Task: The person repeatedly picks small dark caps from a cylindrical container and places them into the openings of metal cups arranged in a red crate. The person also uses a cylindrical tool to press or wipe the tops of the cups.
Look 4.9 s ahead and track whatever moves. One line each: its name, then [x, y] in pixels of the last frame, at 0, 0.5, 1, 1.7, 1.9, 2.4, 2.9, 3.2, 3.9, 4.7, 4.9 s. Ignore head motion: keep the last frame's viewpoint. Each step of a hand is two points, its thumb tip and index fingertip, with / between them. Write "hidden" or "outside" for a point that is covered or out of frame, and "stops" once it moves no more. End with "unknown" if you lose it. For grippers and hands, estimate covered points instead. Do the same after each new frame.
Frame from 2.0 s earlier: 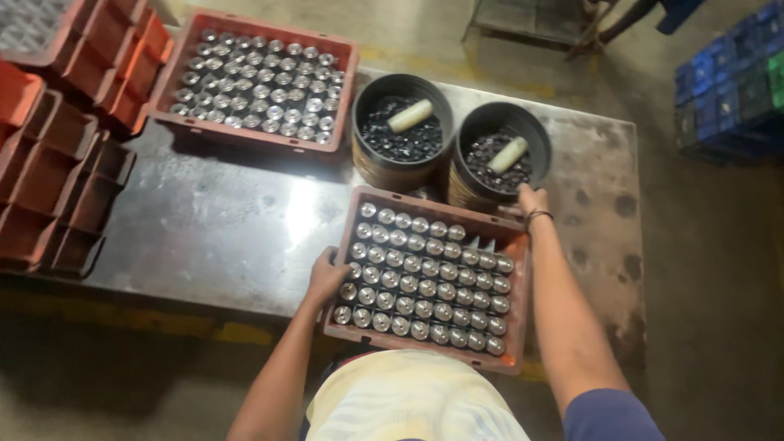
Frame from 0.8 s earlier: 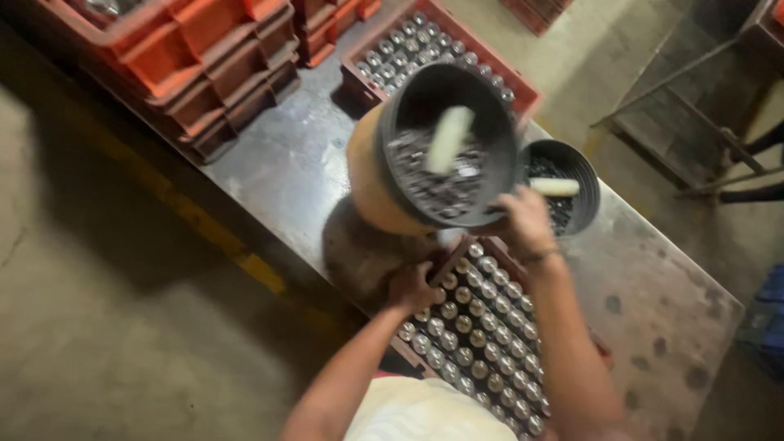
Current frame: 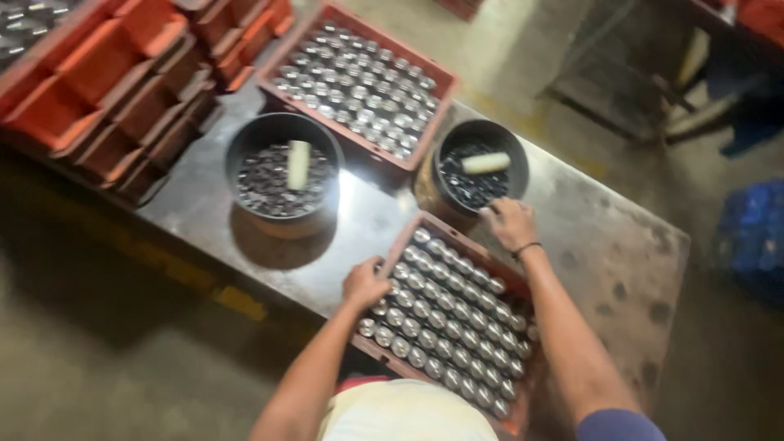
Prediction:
yellow-wrapped container of black caps: [474, 172] [576, 263] [608, 388] [582, 425] [589, 430] outside outside stops
red crate of metal cups with three empty slots: [448, 318] [424, 318] [404, 323] [362, 353] [376, 355] [353, 363] [357, 370] [359, 374] [373, 369] stops
left hand: [387, 282]/[382, 261] [359, 286]/[355, 270] [344, 270]/[344, 281] [321, 272]/[316, 292] [319, 278]/[315, 298] [287, 287]/[286, 301] [273, 296]/[271, 308] [263, 301]/[264, 314] [331, 377]/[330, 373] [352, 437]/[353, 419] [344, 395]/[347, 381]
right hand: [480, 208]/[489, 202] [556, 301]/[565, 308] [581, 422]/[585, 437] outside outside outside outside outside outside outside/[361, 433] [370, 439]/[376, 419]

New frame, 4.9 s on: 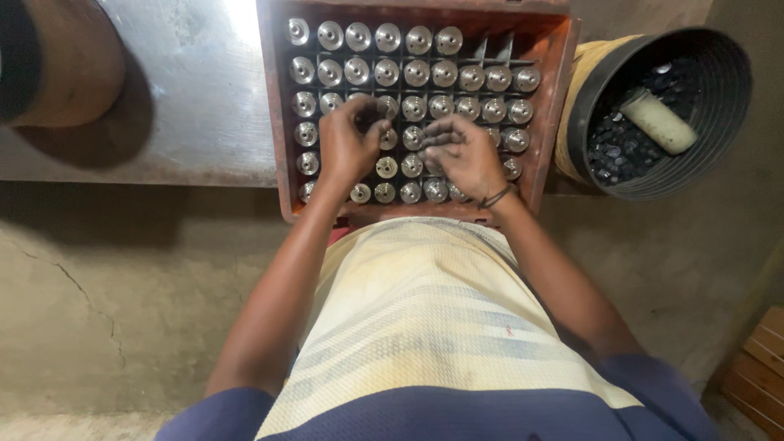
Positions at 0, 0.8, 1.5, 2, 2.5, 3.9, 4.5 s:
left hand: [386, 127]/[384, 115] [381, 100]/[369, 94] [382, 133]/[379, 115] [405, 143]/[405, 135] [416, 136]/[408, 123] [439, 152]/[425, 151] [435, 148]/[447, 149]
right hand: [426, 152]/[426, 135] [414, 123]/[413, 108] [413, 118]/[415, 105] [601, 99]/[606, 90] [588, 133]/[611, 101] [626, 128]/[638, 122] [456, 160]/[459, 149]

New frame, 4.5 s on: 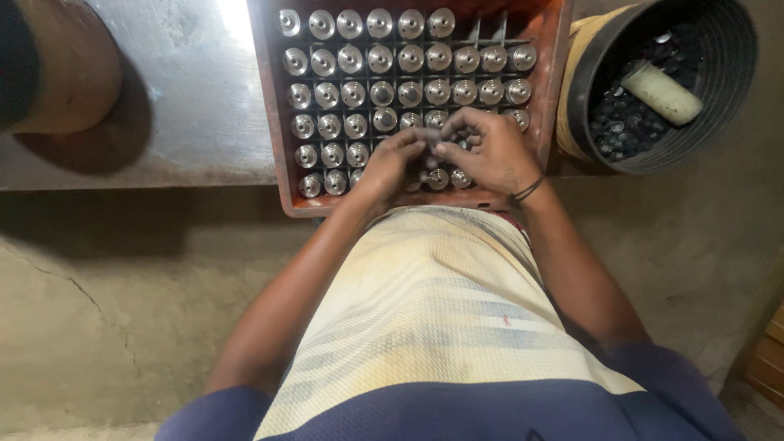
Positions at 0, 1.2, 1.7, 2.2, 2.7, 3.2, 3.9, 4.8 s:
left hand: [420, 138]/[433, 139] [406, 150]/[405, 140] [406, 140]/[416, 126] [403, 113]/[408, 106] [386, 127]/[387, 110] [391, 154]/[391, 144] [414, 177]/[409, 165] [366, 153]/[360, 145]
right hand: [440, 150]/[443, 138] [445, 140]/[450, 139] [458, 145]/[458, 136] [444, 131]/[442, 115] [434, 127]/[438, 117] [437, 136]/[451, 124] [460, 176]/[445, 163] [434, 185]/[437, 173]

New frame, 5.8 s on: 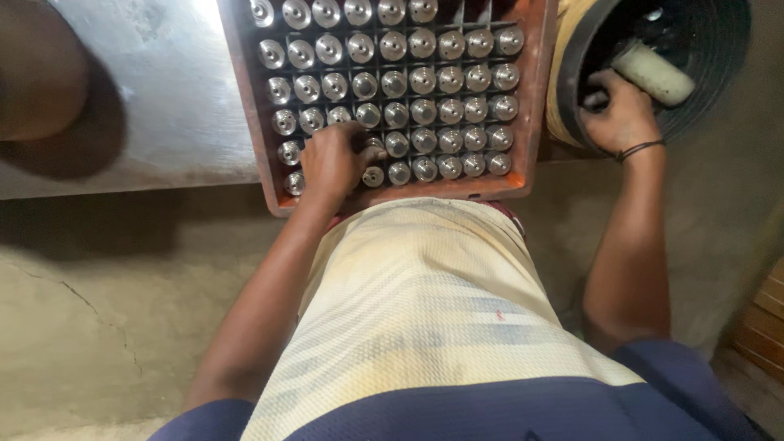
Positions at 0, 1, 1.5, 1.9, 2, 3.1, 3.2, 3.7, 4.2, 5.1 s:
left hand: [383, 152]/[364, 133] [428, 117]/[440, 129] [395, 118]/[404, 118] [359, 92]/[368, 86] [362, 89]/[366, 85] [385, 63]/[389, 34] [382, 57]/[380, 34] [386, 33]/[381, 32] outside [345, 58]/[339, 46]
right hand: [576, 110]/[590, 81] [481, 146]/[482, 122] [431, 113]/[432, 98] [423, 88]/[425, 72] [418, 86]/[422, 73] [432, 36]/[434, 17] [428, 37]/[431, 21] [423, 41]/[434, 24] [432, 6]/outside [612, 7]/[615, 8]

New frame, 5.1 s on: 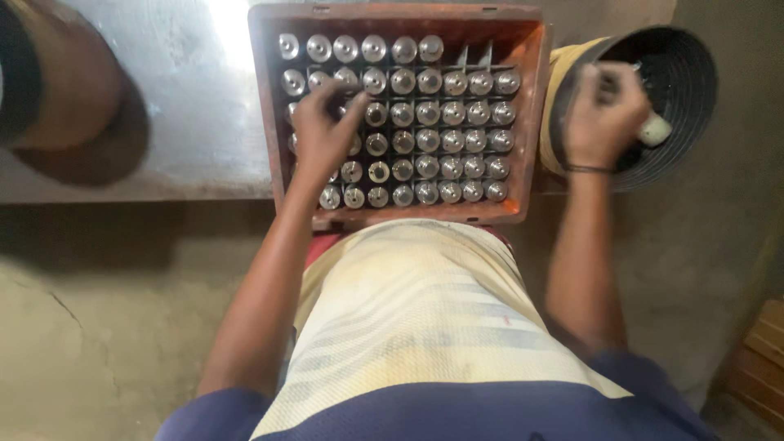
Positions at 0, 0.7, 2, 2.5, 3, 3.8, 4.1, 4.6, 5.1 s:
left hand: [365, 98]/[361, 89] [396, 203]/[393, 189] [367, 174]/[370, 165] [340, 168]/[333, 163] [339, 165]/[343, 151] [344, 168]/[344, 156] [350, 175]/[338, 175] [374, 186]/[362, 176] [368, 183]/[349, 175]
right hand: [575, 70]/[578, 71] [603, 129]/[598, 121] [395, 167]/[386, 156] [362, 170]/[362, 158] [367, 160]/[370, 143] [402, 193]/[397, 179] [389, 190]/[394, 181] [479, 138]/[485, 120] [601, 129]/[603, 108]

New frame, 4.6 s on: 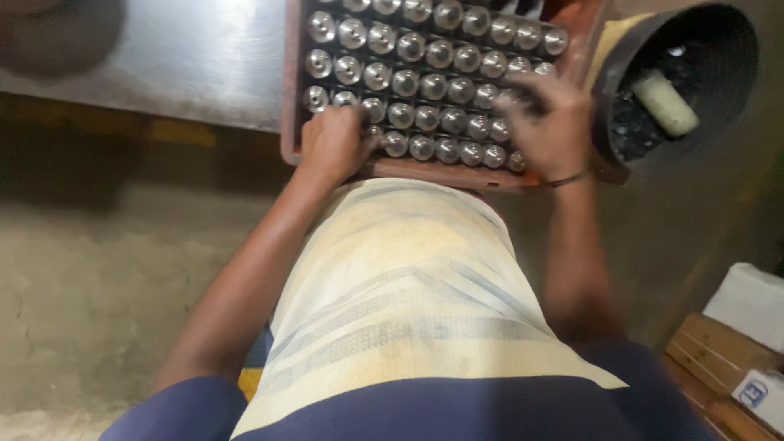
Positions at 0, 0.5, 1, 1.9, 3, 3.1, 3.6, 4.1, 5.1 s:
left hand: [379, 141]/[366, 128] [374, 136]/[353, 124] [389, 138]/[373, 130] [375, 100]/[372, 95] [343, 97]/[352, 73] [344, 103]/[353, 71] [358, 76]/[367, 65] [353, 92]/[354, 78] [344, 132]/[329, 131]
right hand: [506, 102]/[514, 83] [605, 124]/[611, 103] [616, 117]/[617, 107] [414, 99]/[408, 79] [407, 56]/[403, 37] [404, 49]/[401, 29] [382, 32]/[387, 16] [376, 54]/[373, 37] [389, 54]/[389, 34]

